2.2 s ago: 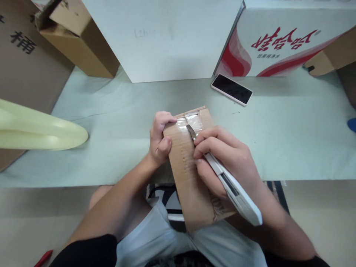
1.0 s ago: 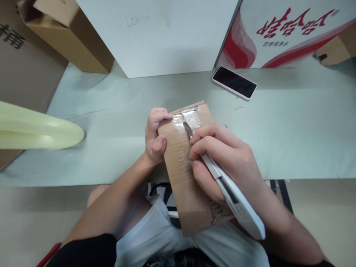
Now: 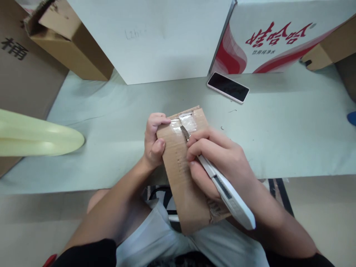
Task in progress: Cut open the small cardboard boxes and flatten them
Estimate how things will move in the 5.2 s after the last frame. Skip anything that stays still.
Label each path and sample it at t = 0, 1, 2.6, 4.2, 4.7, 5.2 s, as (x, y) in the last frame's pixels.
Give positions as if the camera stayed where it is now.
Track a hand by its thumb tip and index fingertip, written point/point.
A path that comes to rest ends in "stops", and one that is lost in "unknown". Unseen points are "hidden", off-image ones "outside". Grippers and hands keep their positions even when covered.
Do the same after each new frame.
small brown taped cardboard box: (191, 171) (191, 170) (191, 171) (184, 114) (195, 101) (194, 102)
white utility knife: (220, 182) (221, 182) (220, 183) (237, 125) (238, 120) hidden
right hand: (194, 160)/(193, 168) (194, 159)/(193, 167) (195, 159)/(191, 167) (219, 128)/(215, 93) (202, 129)/(235, 87) unknown

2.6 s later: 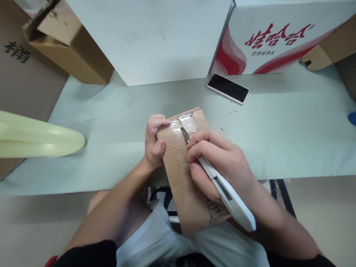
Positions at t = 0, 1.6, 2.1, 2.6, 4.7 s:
small brown taped cardboard box: (191, 172) (184, 115) (194, 103) (194, 103) (201, 110)
white utility knife: (220, 185) (237, 126) (237, 121) hidden (244, 146)
right hand: (195, 160)/(191, 168) (219, 129)/(215, 94) (202, 130)/(234, 88) unknown

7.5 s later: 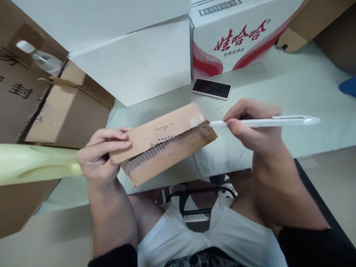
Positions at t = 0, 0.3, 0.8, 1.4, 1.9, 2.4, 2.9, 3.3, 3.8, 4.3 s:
small brown taped cardboard box: (164, 144) (142, 137) (145, 134) (158, 148) (163, 152) (161, 151) (161, 151) (161, 150) (149, 158) (170, 124)
white utility knife: (263, 122) (275, 106) (209, 115) (213, 121) (275, 134) (263, 126) (255, 129) (255, 123) (274, 106) (208, 134)
left hand: (126, 150)/(123, 144) (95, 143)/(92, 138) (93, 152)/(92, 145) (124, 154)/(112, 148) (132, 164)/(119, 152) (130, 158)/(117, 150) (131, 159)/(117, 152) (131, 160)/(115, 155) (83, 149)/(79, 153) (145, 139)/(142, 141)
right hand: (228, 119)/(229, 127) (246, 108)/(242, 110) (200, 127)/(197, 118) (198, 138)/(208, 131) (325, 90)/(264, 130) (221, 125)/(234, 131) (208, 129)/(220, 133) (211, 121)/(223, 127) (249, 102)/(252, 104) (205, 141)/(205, 144)

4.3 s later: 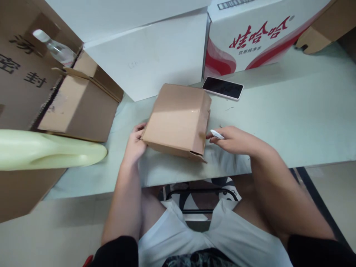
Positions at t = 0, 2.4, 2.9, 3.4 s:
small brown taped cardboard box: (178, 121) (192, 169) (186, 165) hidden
white utility knife: (216, 134) hidden hidden (251, 123)
right hand: (213, 141)/(213, 144) (215, 132)/(218, 135) (206, 128)/(210, 129) (229, 110)/(226, 113)

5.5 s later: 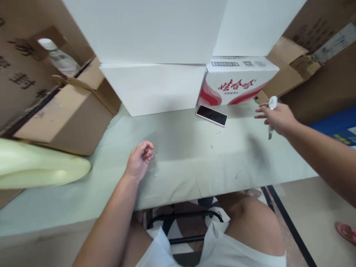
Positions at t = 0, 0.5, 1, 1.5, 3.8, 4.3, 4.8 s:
small brown cardboard box with torn patch: (66, 120) (66, 120) (62, 122) (124, 144) (180, 148) (183, 147) (184, 147)
white utility knife: (272, 115) (105, 118) (61, 122) (140, 125) (207, 158) (225, 153) (245, 180)
left hand: (149, 143)/(151, 149) (111, 143)/(119, 154) (76, 145)/(84, 164) outside (161, 145)/(158, 142) (176, 162)/(185, 152) (177, 159)/(185, 151)
right hand: (259, 111)/(260, 110) (97, 123)/(91, 128) (75, 125)/(60, 128) (120, 132)/(138, 139) (194, 160)/(189, 149) (207, 151)/(200, 148) (213, 174)/(210, 172)

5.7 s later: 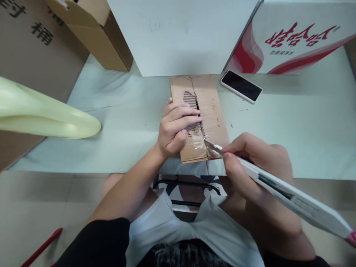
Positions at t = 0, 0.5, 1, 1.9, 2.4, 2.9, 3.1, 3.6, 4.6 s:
small brown cardboard box with torn patch: (199, 119) (200, 118) (200, 118) (198, 117) (209, 112) (170, 92) (181, 97) (199, 94) (217, 98)
white utility knife: (281, 191) (282, 211) (307, 168) (227, 159) (292, 139) (223, 127) (229, 124) (239, 127) (265, 127)
left hand: (187, 131)/(202, 123) (186, 131)/(201, 123) (185, 130)/(201, 123) (188, 129)/(198, 123) (186, 128)/(196, 121) (168, 129)/(166, 115) (178, 135)/(173, 119) (175, 120)/(163, 119) (164, 111)/(166, 117)
right hand: (228, 157)/(230, 169) (228, 168)/(233, 179) (254, 143)/(258, 135) (213, 152)/(203, 146) (261, 132)/(274, 111) (208, 126)/(213, 119) (209, 126)/(223, 118) (217, 125)/(236, 119) (249, 118)/(264, 121)

